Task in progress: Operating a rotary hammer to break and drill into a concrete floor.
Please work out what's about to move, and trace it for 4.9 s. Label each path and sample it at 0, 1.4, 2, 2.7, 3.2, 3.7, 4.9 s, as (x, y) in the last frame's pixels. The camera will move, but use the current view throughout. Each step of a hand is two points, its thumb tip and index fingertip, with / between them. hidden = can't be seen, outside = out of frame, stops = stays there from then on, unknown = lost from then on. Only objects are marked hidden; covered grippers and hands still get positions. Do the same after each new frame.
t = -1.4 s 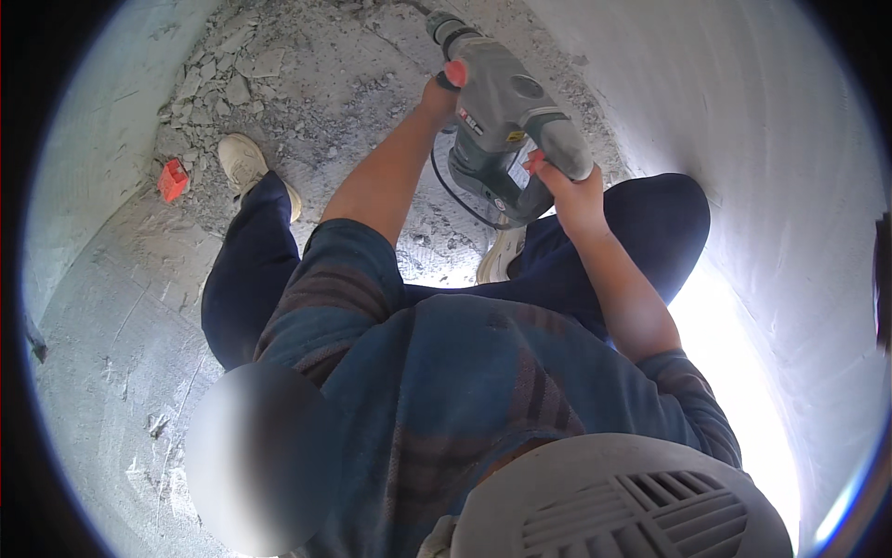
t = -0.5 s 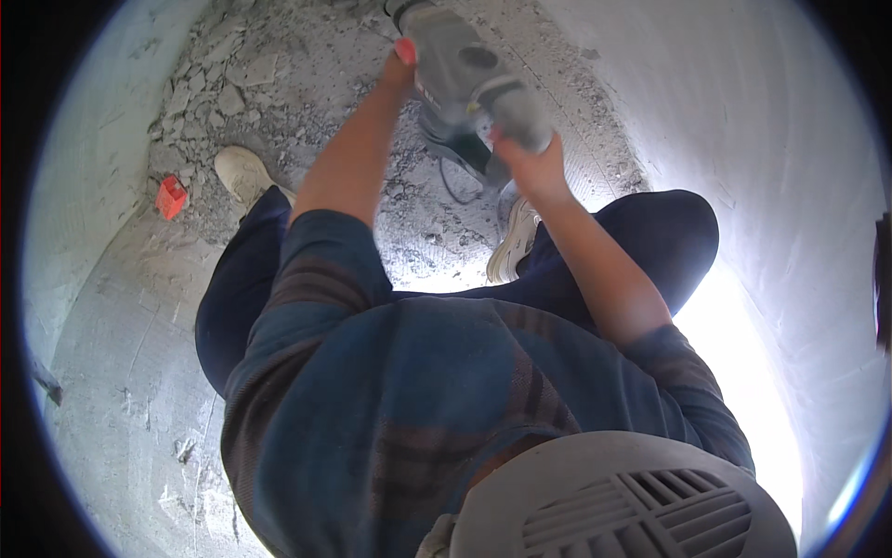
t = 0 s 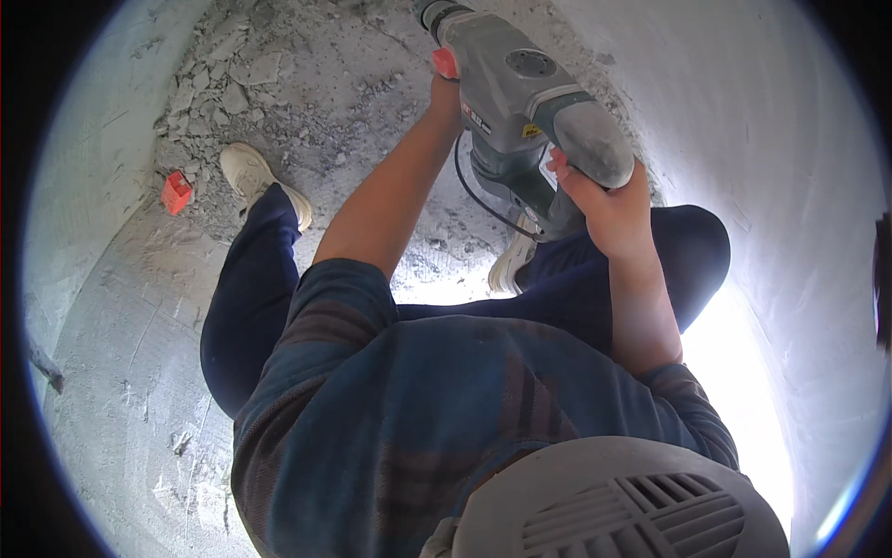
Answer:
grey and green rotary hammer: (513, 92) (549, 56) (533, 119) (533, 113) (537, 123) (535, 121) (532, 93)
left hand: (457, 51)/(478, 48) (497, 14)/(521, 9) (489, 82)/(488, 77) (488, 80)/(487, 73) (496, 104)/(491, 92) (497, 90)/(489, 77) (498, 67)/(514, 52)
right hand: (565, 170)/(565, 144) outside (580, 175)/(581, 155) (574, 181)/(572, 160) (569, 183)/(569, 165) (576, 182)/(578, 160) (557, 190)/(557, 140)

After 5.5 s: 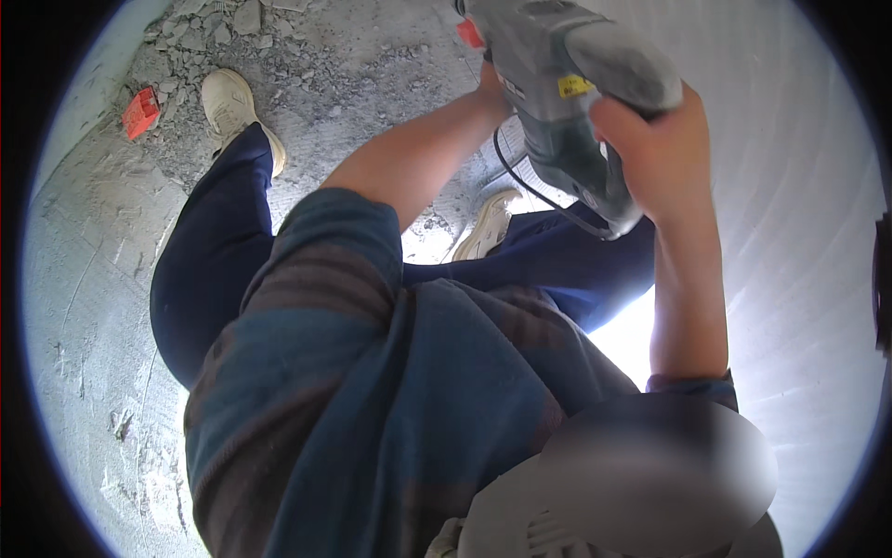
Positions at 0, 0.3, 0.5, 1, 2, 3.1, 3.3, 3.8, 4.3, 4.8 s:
grey and green rotary hammer: (555, 70) (523, 89) (523, 102) (623, 108) (597, 70) (512, 135) (506, 140) (507, 157) (519, 140) (556, 147)
left hand: (509, 38)/(537, 33) (478, 42)/(491, 38) (481, 68)/(477, 59) (569, 80)/(564, 78) (531, 48)/(563, 45) (478, 87)/(492, 82) (473, 100)/(484, 96) (475, 111)/(480, 99) (476, 115)/(471, 105) (500, 104)/(492, 94)
right hand: (603, 112)/(603, 89) (556, 160)/(558, 136) (562, 179)/(560, 158) (709, 172)/(693, 140) (659, 76)/(650, 72) (540, 212)/(549, 194) (532, 219)/(541, 202) (528, 226)/(536, 206) (559, 213)/(556, 198) (607, 233)/(604, 214)

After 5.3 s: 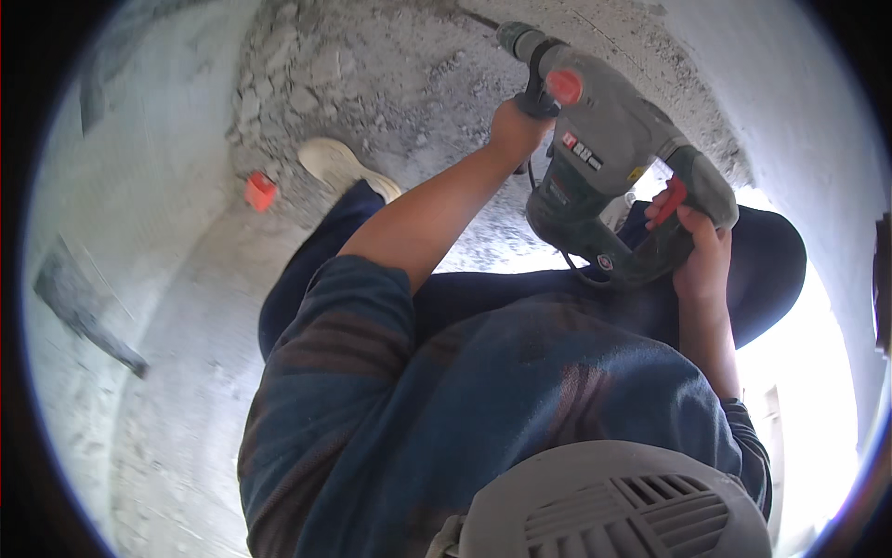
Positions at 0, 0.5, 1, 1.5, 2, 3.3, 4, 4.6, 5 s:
grey and green rotary hammer: (613, 133) (512, 173) (471, 181) (464, 184) (465, 187) (437, 134) (528, 139) (577, 90) (577, 85)
left hand: (554, 114)/(542, 113) (478, 136)/(483, 123) (453, 141)/(460, 126) (437, 118)/(457, 124) (435, 114)/(457, 119) (470, 121)/(485, 129) (527, 130)/(550, 137) (587, 72)/(616, 76) (589, 66)/(617, 72)
right hand: (684, 210)/(673, 181) (549, 273)/(556, 246) (461, 281)/(474, 258) (441, 282)/(470, 262) (439, 281)/(466, 261) (406, 245)/(435, 222) (489, 261)/(535, 222) (576, 219)/(638, 93) (583, 213)/(644, 64)

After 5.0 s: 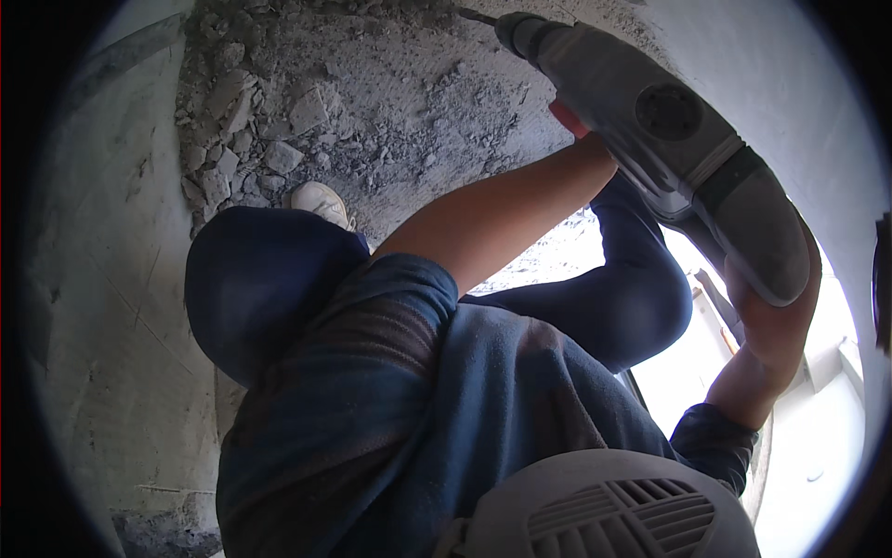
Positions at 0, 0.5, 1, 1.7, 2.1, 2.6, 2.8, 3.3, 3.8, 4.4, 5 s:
grey and green rotary hammer: (652, 126) (638, 116) (602, 93) (633, 111) (624, 108) (678, 69) (684, 98) (678, 86) (680, 37) (624, 58) (650, 76)
left hand: (621, 82)/(631, 78) (600, 70)/(613, 66) (589, 53)/(601, 49) (589, 53)/(591, 46) (561, 80)/(555, 69) (595, 23)/(589, 4) (613, 54)/(603, 34) (602, 36)/(613, 21) outside (537, 20)/(545, 12) (574, 38)/(574, 31)
right hand: (729, 257)/(761, 192) (701, 245)/(724, 175) (670, 204)/(692, 137) (697, 198)/(697, 165) (683, 161)/(678, 147) (762, 164)/(755, 134) (754, 178)/(746, 151) (749, 175)/(743, 152) (769, 111)/(760, 86) (695, 126)/(688, 104) (718, 157)/(712, 143)

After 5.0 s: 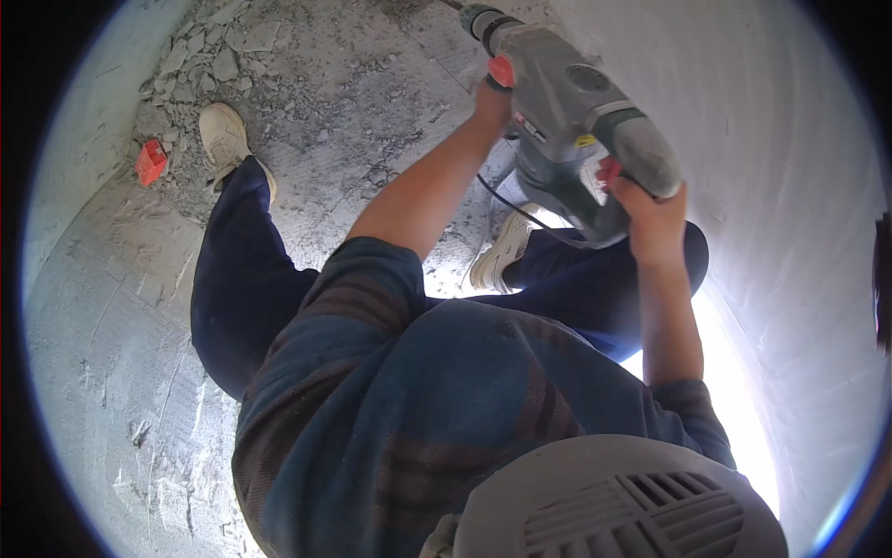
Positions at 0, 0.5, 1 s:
grey and green rotary hammer: (569, 109) (592, 80) (626, 17)
left hand: (516, 73)/(523, 73) (547, 56)/(561, 54) (570, 14)/(584, 24)
right hand: (619, 184)/(614, 168) (652, 151)/(646, 131) outside

